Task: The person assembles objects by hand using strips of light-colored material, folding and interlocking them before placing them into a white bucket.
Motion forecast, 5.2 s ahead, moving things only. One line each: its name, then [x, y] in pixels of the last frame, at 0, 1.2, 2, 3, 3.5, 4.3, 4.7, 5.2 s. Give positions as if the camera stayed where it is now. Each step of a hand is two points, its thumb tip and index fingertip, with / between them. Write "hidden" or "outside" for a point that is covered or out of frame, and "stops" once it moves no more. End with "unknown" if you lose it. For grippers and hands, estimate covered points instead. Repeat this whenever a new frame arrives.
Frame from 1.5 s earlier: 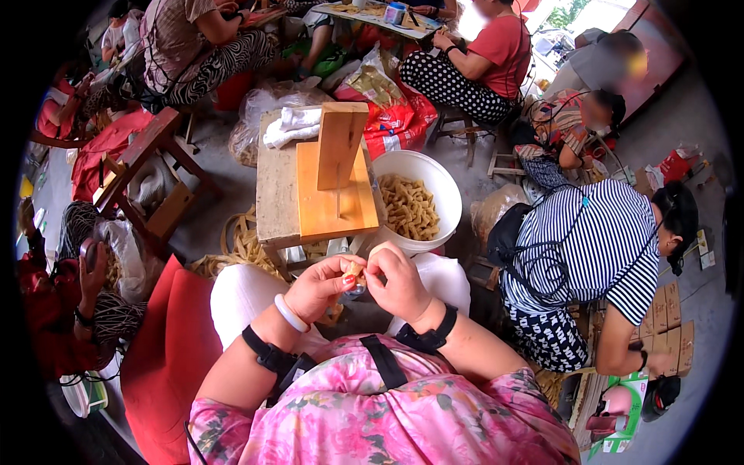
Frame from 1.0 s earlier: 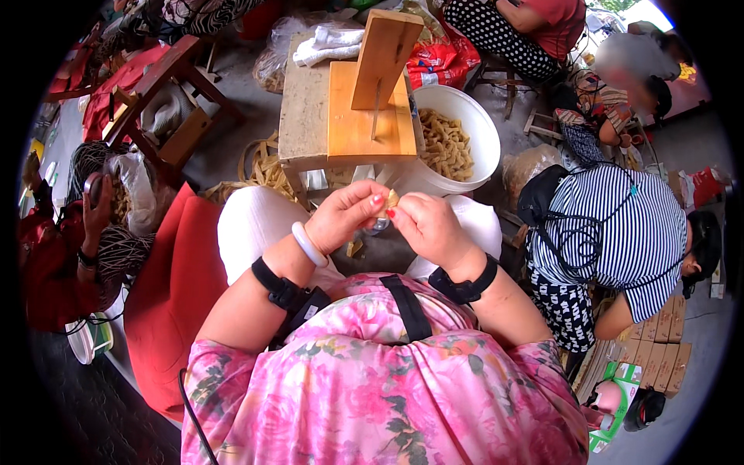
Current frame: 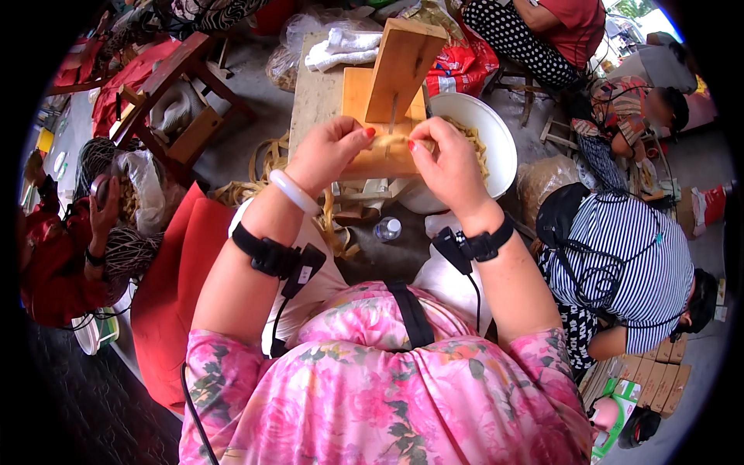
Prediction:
short tan strip: [389, 142] [390, 251] [399, 209] [380, 220] [389, 150] [388, 195] [379, 204] [396, 234]
left hand: [371, 135]/[366, 145] [392, 247]/[404, 242] [393, 215]/[396, 210] [376, 188]/[376, 191] [368, 146]/[366, 160] [357, 197]/[365, 207] [374, 210]/[385, 193] [394, 234]/[392, 223]
right hand: [417, 148]/[417, 141] [402, 239]/[399, 230] [410, 212]/[413, 197] [395, 231]/[404, 224] [417, 159]/[418, 151] [422, 202]/[420, 194] [392, 249]/[386, 237] [401, 215]/[401, 216]

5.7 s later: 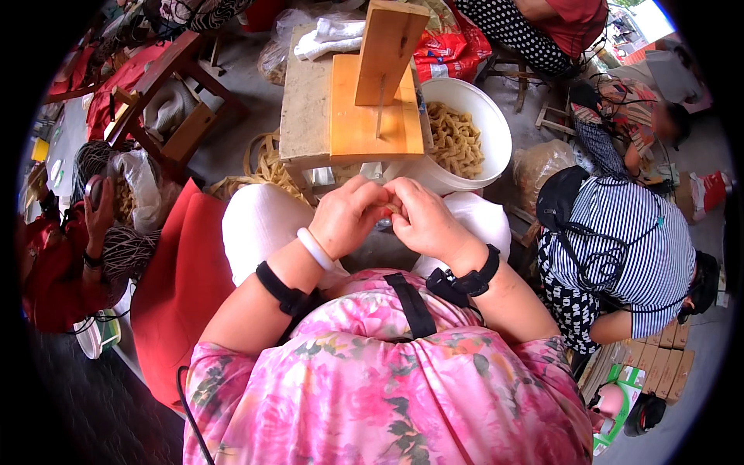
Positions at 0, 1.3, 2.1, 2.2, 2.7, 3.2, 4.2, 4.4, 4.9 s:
short tan strip: [389, 207] [367, 207] [375, 155] [375, 183] [393, 187] [398, 219] [376, 196] [391, 199] [380, 216]
left hand: [383, 212]/[385, 202] [361, 177]/[365, 179] [361, 150]/[360, 167] [367, 171]/[369, 183] [372, 207]/[391, 187] [394, 225]/[395, 209] [376, 205]/[385, 190] [380, 205]/[391, 198] [361, 181]/[366, 180]
right hand: [392, 214]/[389, 197] [389, 216]/[392, 208] [422, 145]/[418, 127] [395, 184]/[388, 165] [388, 230]/[381, 219] [403, 199]/[400, 202] [395, 209]/[391, 201] [401, 205]/[398, 216] [400, 215]/[403, 210]

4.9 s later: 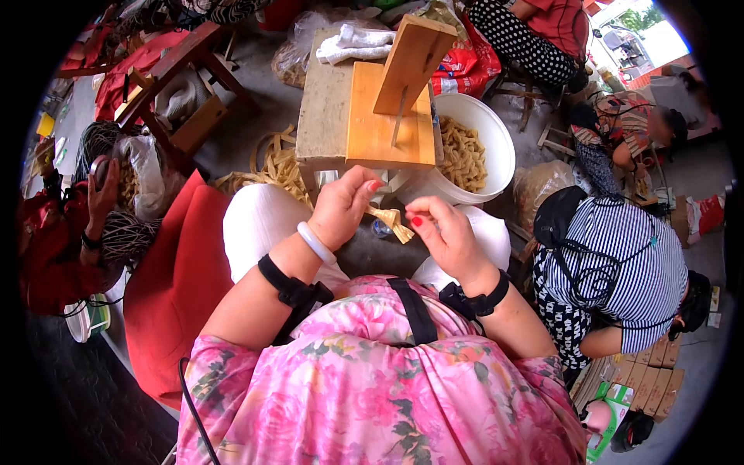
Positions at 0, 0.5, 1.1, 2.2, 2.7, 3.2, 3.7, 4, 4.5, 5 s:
short tan strip: [389, 220] [391, 183] [399, 148] [412, 217] [407, 204] [396, 213] [388, 224] [388, 219] [407, 184] [385, 199]
left hand: [374, 184]/[378, 184] [376, 175]/[370, 184] [389, 141]/[391, 152] [407, 224]/[411, 203] [403, 209]/[409, 203] [392, 191]/[395, 190] [385, 188]/[387, 187] [389, 204]/[403, 205] [408, 191]/[415, 201] [376, 185]/[383, 196]
right hand: [410, 220]/[413, 215] [419, 187]/[422, 180] [448, 153]/[448, 127] [423, 199]/[419, 199] [419, 207]/[423, 194] [401, 234]/[407, 234] [397, 237]/[404, 226] [425, 221]/[430, 217] [431, 209]/[431, 193] [421, 216]/[419, 205]

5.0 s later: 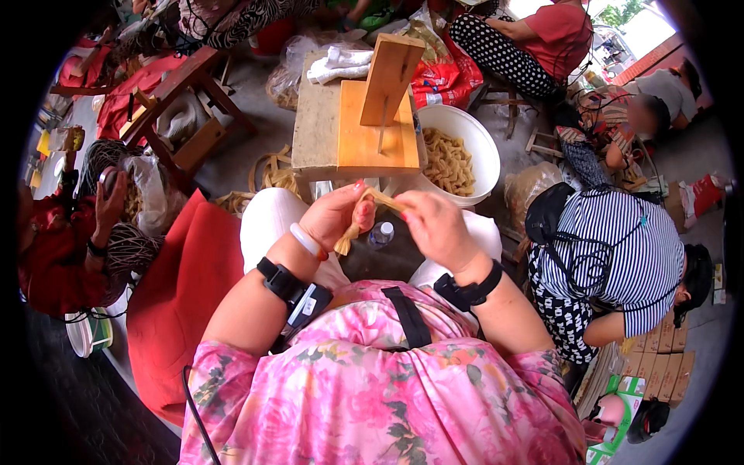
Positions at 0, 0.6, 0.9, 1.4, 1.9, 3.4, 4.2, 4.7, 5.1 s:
short tan strip: [374, 200] [387, 223] [394, 236] [390, 217] [386, 198] [383, 205] [405, 228] [386, 176] [384, 141]
left hand: [365, 188]/[372, 198] [389, 217]/[401, 205] [399, 224]/[400, 214] [388, 220]/[407, 212] [388, 203]/[384, 188] [373, 207]/[383, 200] [384, 223]/[388, 212] [368, 177]/[367, 169] [348, 136]/[349, 133]
right hand: [408, 214]/[405, 203] [402, 221]/[403, 213] [407, 221]/[406, 216] [410, 203]/[409, 201] [405, 208]/[399, 186] [395, 215]/[395, 198] [397, 228]/[404, 215] [407, 181]/[409, 176] [411, 146]/[411, 141]

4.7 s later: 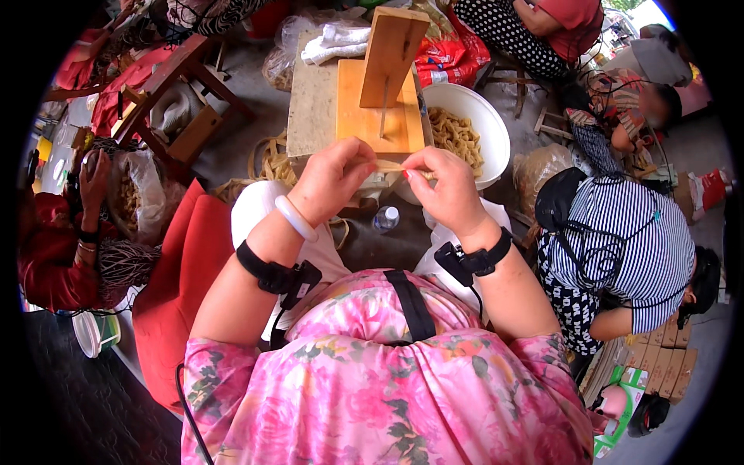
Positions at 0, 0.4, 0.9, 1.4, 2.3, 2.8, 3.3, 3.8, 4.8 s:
short tan strip: [389, 167] [387, 127] [416, 173] [404, 223] [461, 157] hidden hidden hidden hidden
knotted tan strip piece: hidden hidden hidden hidden hidden hidden [443, 158] [441, 163] [437, 175]
left hand: [370, 168]/[369, 159] [347, 123]/[348, 120] [357, 198]/[366, 197] [402, 234]/[408, 208] [384, 212]/[388, 215] [381, 222]/[391, 217] [400, 217]/[409, 201] [398, 222]/[412, 195] [408, 204]/[415, 207]
right hand: [413, 173]/[415, 168] [417, 132]/[417, 127] [438, 186]/[425, 172] [413, 220]/[409, 212] [476, 163]/[465, 173] [454, 167]/[455, 169] [454, 163]/[452, 159] [409, 216]/[412, 207] [454, 173]/[455, 191]

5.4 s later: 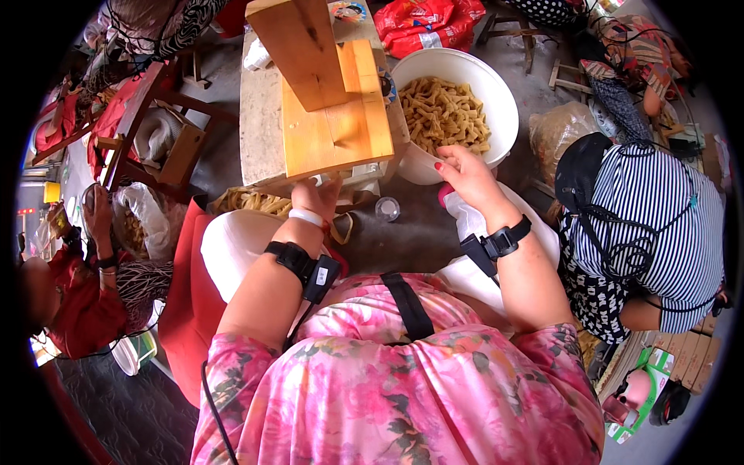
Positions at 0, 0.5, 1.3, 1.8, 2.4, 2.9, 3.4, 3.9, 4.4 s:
long tan strip: hidden hidden hidden hidden [185, 169] [273, 255] [287, 283] [260, 204] [352, 272]
left hand: [309, 166]/[319, 163] [228, 198]/[251, 194] [316, 196]/[322, 194] [322, 204]/[325, 201] [186, 187]/[185, 154] [202, 225]/[256, 203] [205, 214]/[223, 204] [184, 217]/[196, 201] [342, 289]/[351, 252]
right hand: [438, 166]/[439, 154] [410, 217]/[418, 222] [418, 236]/[417, 235] [413, 228]/[412, 227] [331, 208]/[324, 207] [296, 294]/[268, 255] [396, 322]/[354, 265] [388, 259]/[372, 241] [373, 270]/[356, 263]

